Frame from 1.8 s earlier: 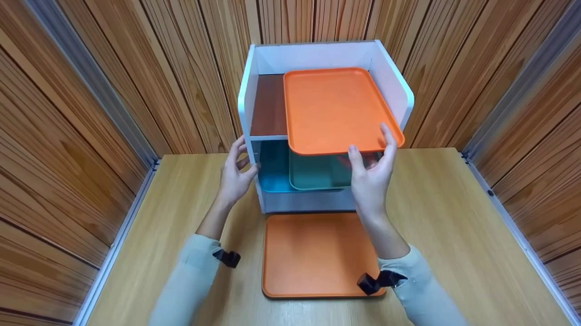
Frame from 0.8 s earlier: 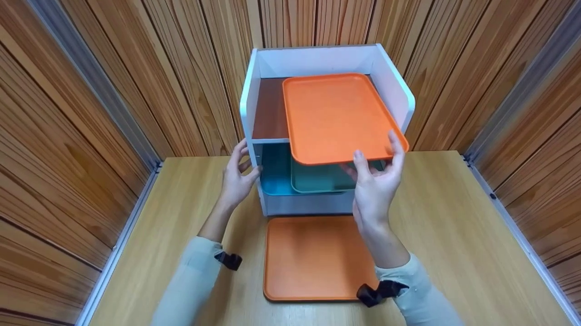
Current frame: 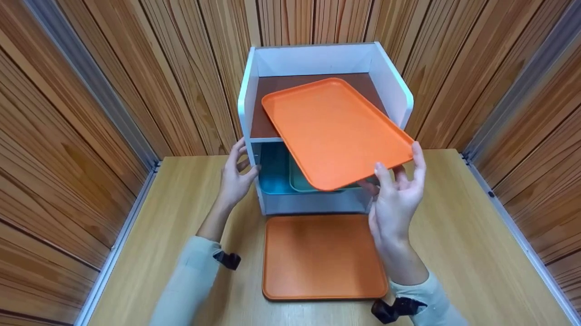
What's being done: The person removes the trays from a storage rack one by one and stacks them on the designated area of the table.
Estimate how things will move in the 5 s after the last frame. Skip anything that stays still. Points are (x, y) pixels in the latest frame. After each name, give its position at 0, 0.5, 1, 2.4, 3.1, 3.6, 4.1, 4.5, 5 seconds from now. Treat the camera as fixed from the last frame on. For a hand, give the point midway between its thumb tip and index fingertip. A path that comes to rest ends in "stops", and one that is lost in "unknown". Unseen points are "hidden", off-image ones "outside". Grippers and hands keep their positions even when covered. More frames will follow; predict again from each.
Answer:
orange plastic tray: (334, 129) (335, 138) (341, 148) (349, 174) (343, 199) (339, 222) (339, 242) (340, 254) (335, 255)
right hand: (403, 153) (418, 154) (425, 160) (432, 157) (420, 172) (409, 186) (402, 205) (399, 216) (389, 222)

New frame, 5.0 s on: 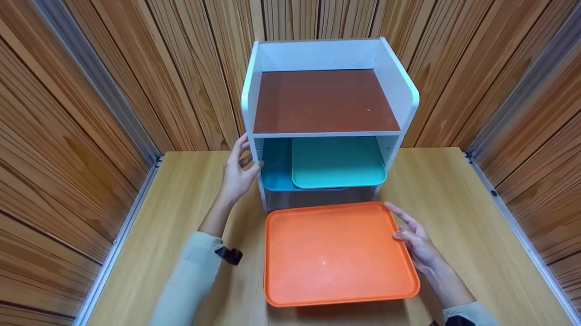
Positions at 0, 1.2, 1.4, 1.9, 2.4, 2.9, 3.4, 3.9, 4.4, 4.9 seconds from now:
orange plastic tray: (337, 252) (327, 251) stops
right hand: (392, 220) (381, 225) (380, 226) (379, 229) (377, 230) (377, 228) (378, 216) (391, 194) (390, 180) (385, 172)

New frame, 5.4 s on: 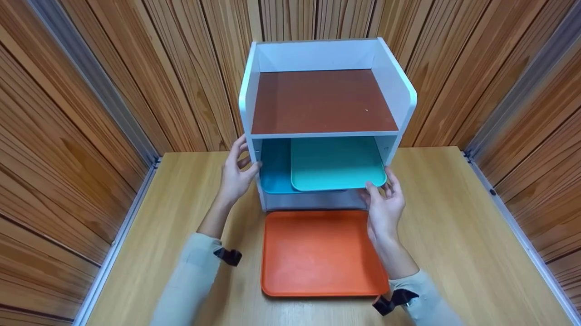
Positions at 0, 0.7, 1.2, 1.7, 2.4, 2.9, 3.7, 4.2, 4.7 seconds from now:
mint green plastic tray: (336, 157) (328, 164) (327, 165) (328, 165) (329, 171) (334, 180) (340, 192) (341, 201) (340, 212)
right hand: (382, 174) (393, 180) (383, 185) (376, 187) (390, 192) (402, 198) (414, 200) (415, 201) (409, 202)

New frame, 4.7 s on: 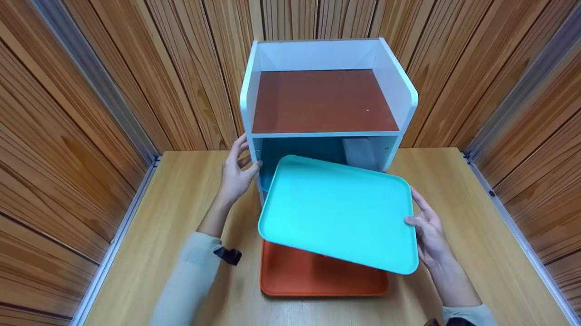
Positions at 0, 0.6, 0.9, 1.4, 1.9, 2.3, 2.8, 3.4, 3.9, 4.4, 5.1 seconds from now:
mint green plastic tray: (340, 212) (338, 232) (339, 243) (336, 253) (334, 249) (331, 248) (325, 249) stops
right hand: (409, 202) (404, 211) (403, 217) (398, 224) (393, 226) (387, 226) (380, 226) (380, 228) (380, 233) stops

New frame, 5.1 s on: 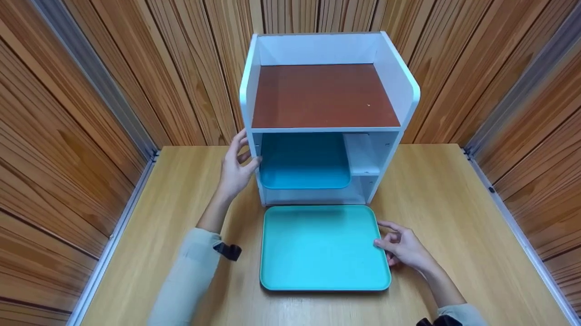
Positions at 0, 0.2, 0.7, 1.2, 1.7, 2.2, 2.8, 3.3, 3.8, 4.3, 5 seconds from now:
blue plastic tray: (304, 153) (304, 153) (304, 153) (304, 153) (304, 153) (304, 153) (304, 154) (308, 159) (316, 159) (321, 164) (325, 172)
right hand: (379, 232) (380, 230) (386, 209) (376, 201) (354, 187) (341, 180) (341, 176) (349, 180) (361, 183) (376, 185) (389, 196)

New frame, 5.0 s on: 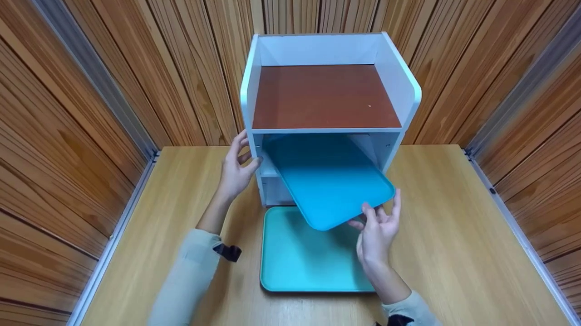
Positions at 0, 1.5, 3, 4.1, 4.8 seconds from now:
blue plastic tray: (326, 173) (335, 192) (338, 232) (328, 247) (326, 243)
right hand: (390, 197) (410, 197) (402, 207) (382, 217) (381, 217)

